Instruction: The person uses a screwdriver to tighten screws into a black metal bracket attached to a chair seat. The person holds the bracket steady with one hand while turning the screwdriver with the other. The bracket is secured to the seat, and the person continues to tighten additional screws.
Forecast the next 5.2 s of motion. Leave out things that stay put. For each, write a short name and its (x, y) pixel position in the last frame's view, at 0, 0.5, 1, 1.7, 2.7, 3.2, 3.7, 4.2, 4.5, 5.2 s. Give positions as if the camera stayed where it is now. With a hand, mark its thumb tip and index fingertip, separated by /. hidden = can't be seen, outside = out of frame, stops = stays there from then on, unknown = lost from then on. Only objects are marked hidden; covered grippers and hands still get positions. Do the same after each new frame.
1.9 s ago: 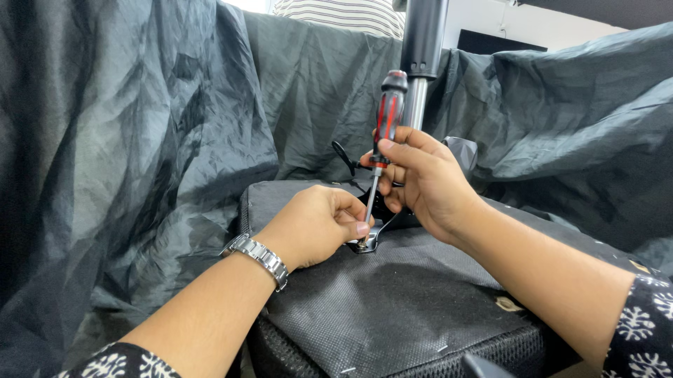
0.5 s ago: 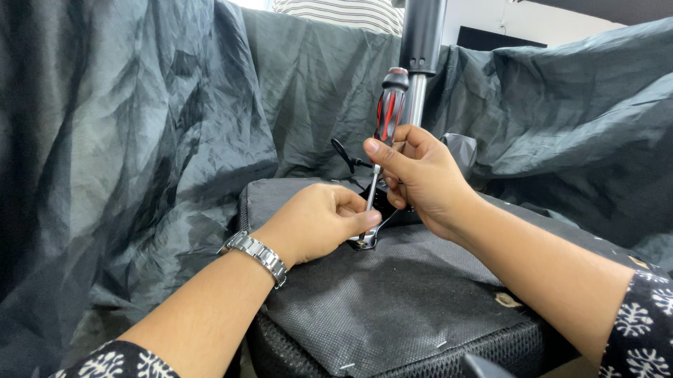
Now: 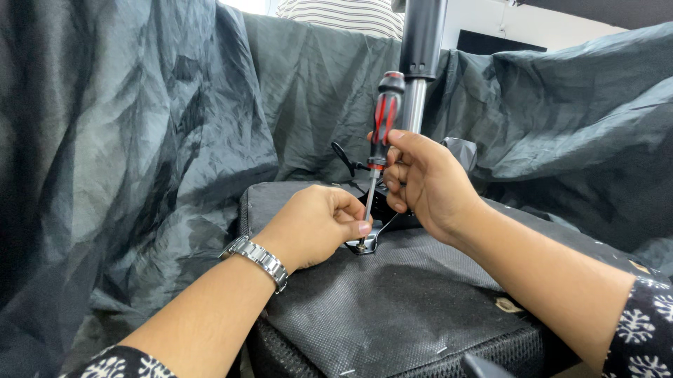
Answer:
right hand: (395, 132)/(393, 155) (377, 144)/(389, 143) (371, 145)/(383, 149) (374, 148)/(369, 147) (379, 141)/(375, 144) (367, 151)/(381, 147) (387, 138)/(378, 145) (372, 143)/(377, 160) (368, 148)/(391, 151) (374, 144)/(382, 144)

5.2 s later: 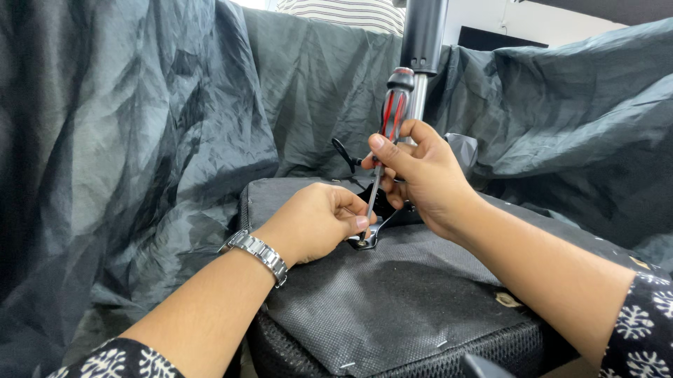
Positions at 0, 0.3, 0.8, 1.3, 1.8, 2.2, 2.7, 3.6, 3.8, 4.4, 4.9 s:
left hand: (372, 220)/(373, 221) (375, 229)/(361, 224) (372, 231)/(368, 226) (373, 229)/(374, 223) (374, 230)/(364, 226) (370, 226)/(366, 225) (377, 231)/(362, 230) (374, 226)/(368, 230) (373, 226)/(374, 225) (376, 225)/(363, 224) (371, 221)/(369, 225)
right hand: (375, 140)/(383, 140) (371, 143)/(392, 141) (391, 130)/(377, 131) (373, 140)/(391, 141) (399, 127)/(377, 130) (395, 135)/(375, 134) (374, 140)/(384, 139) (392, 129)/(370, 132) (378, 134)/(381, 144) (371, 141)/(383, 135) (390, 135)/(375, 129)

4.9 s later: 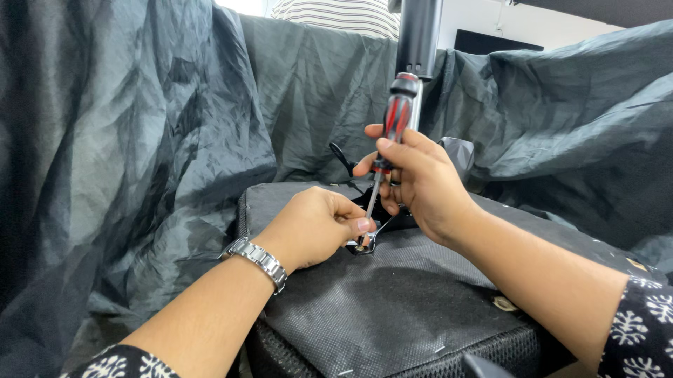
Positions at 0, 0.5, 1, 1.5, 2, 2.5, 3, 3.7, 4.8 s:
red and black screwdriver: (384, 158) (388, 156) (388, 157) (379, 155) (382, 155) (376, 157) (382, 157) (364, 155) (372, 156)
right hand: (387, 140)/(372, 134) (367, 152)/(382, 135) (385, 142)/(369, 138) (363, 153)/(375, 149) (356, 158)/(372, 151) (369, 152)/(364, 151) (358, 161)/(379, 151) (372, 151)/(364, 136) (371, 155)/(358, 151)

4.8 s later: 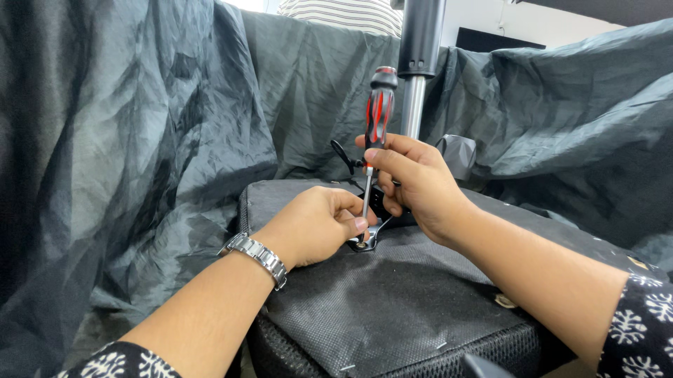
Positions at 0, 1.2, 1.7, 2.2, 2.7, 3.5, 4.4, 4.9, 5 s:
right hand: (371, 153)/(359, 149) (363, 156)/(364, 156) (358, 158)/(376, 155) (364, 153)/(367, 147) (374, 144)/(369, 149) (366, 149)/(371, 152) (367, 152)/(388, 142) (389, 143)/(371, 131) (382, 142)/(371, 136)

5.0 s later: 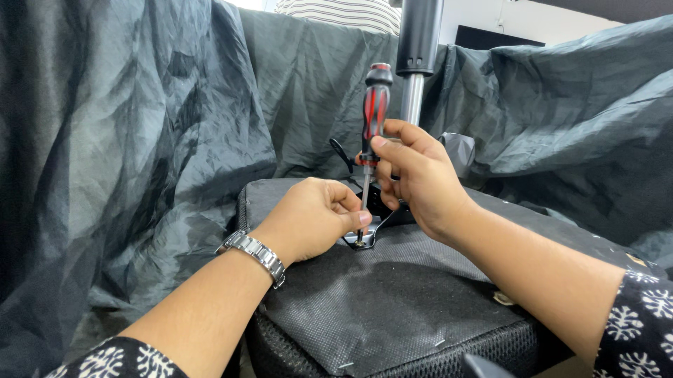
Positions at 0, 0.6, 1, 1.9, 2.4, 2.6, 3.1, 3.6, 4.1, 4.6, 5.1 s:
right hand: (379, 140)/(368, 133) (363, 142)/(382, 149) (377, 137)/(367, 143) (375, 138)/(369, 147) (366, 144)/(378, 142) (368, 141)/(366, 138) (367, 140)/(378, 143) (363, 146)/(377, 136) (355, 151)/(373, 153) (383, 136)/(364, 136) (362, 149)/(373, 144)

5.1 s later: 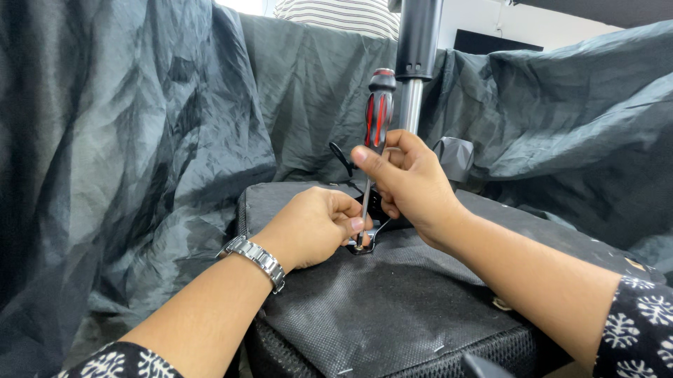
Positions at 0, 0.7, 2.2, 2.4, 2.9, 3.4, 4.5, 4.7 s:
red and black screwdriver: (372, 156) (369, 156) (387, 160) (386, 162) (373, 157) (371, 159) (371, 155) (365, 155)
left hand: (366, 220)/(368, 227) (371, 225)/(358, 223) (370, 227)/(363, 230) (368, 229)/(358, 234) (373, 220)/(372, 221) (370, 218)/(373, 224) (375, 212)/(377, 216) (372, 212)/(372, 217)
right hand: (363, 154)/(374, 148) (361, 157)/(365, 149) (374, 146)/(383, 156) (372, 148)/(383, 160) (354, 152)/(381, 162) (382, 142)/(366, 136) (365, 150)/(366, 128) (363, 153)/(360, 121)

